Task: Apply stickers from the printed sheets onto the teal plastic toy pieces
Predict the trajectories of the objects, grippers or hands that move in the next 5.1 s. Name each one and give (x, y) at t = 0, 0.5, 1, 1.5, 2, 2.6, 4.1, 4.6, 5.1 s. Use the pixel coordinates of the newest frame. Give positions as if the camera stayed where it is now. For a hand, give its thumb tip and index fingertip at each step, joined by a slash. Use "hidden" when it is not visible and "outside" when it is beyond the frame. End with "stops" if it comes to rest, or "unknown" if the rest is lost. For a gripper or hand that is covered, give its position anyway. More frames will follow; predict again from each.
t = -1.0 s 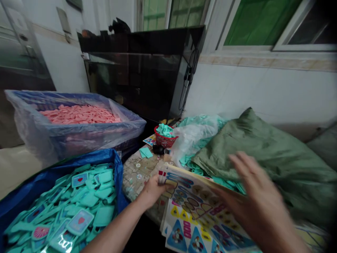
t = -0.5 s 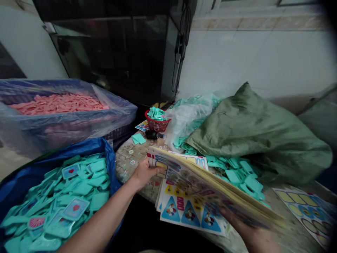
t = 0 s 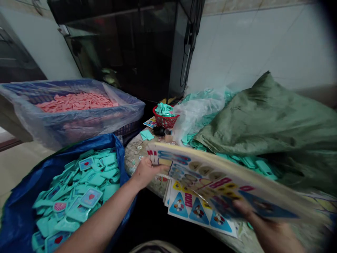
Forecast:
stack of yellow-backed sticker sheets: (221, 183) (199, 176) (191, 181) (176, 163) (170, 173) (170, 176) (164, 173) (143, 152) (136, 156)
left hand: (171, 168)/(169, 163) (167, 162)/(165, 158) (180, 172)/(176, 165) (179, 161)/(185, 166) (170, 168)/(175, 167) (171, 171)/(175, 168) (166, 171)/(168, 166) unknown
right hand: (236, 201)/(236, 189) (221, 183)/(215, 183) (211, 178)/(205, 177) (165, 182)/(179, 166) (175, 182)/(185, 170) (182, 176)/(181, 173) (172, 184)/(178, 169) (134, 181)/(150, 154) (130, 184)/(146, 154)

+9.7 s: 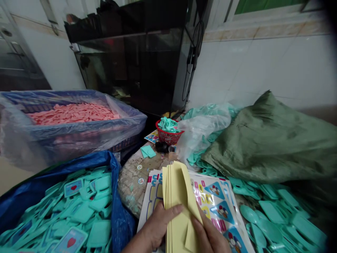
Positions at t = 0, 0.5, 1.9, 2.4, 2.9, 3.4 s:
right hand: (194, 222)/(192, 207) (221, 220)/(214, 215) unknown

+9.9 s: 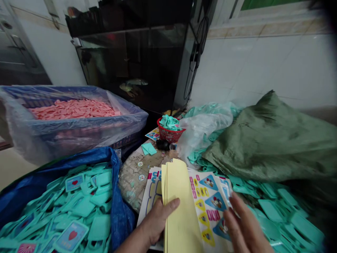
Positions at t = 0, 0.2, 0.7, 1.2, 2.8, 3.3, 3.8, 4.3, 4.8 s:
right hand: (222, 221)/(225, 198) (186, 220)/(194, 195) (193, 221)/(191, 208) (237, 215)/(242, 195) (197, 215)/(193, 206) (183, 221)/(192, 196) (196, 216)/(193, 206) (186, 216)/(193, 194) (196, 210)/(192, 199)

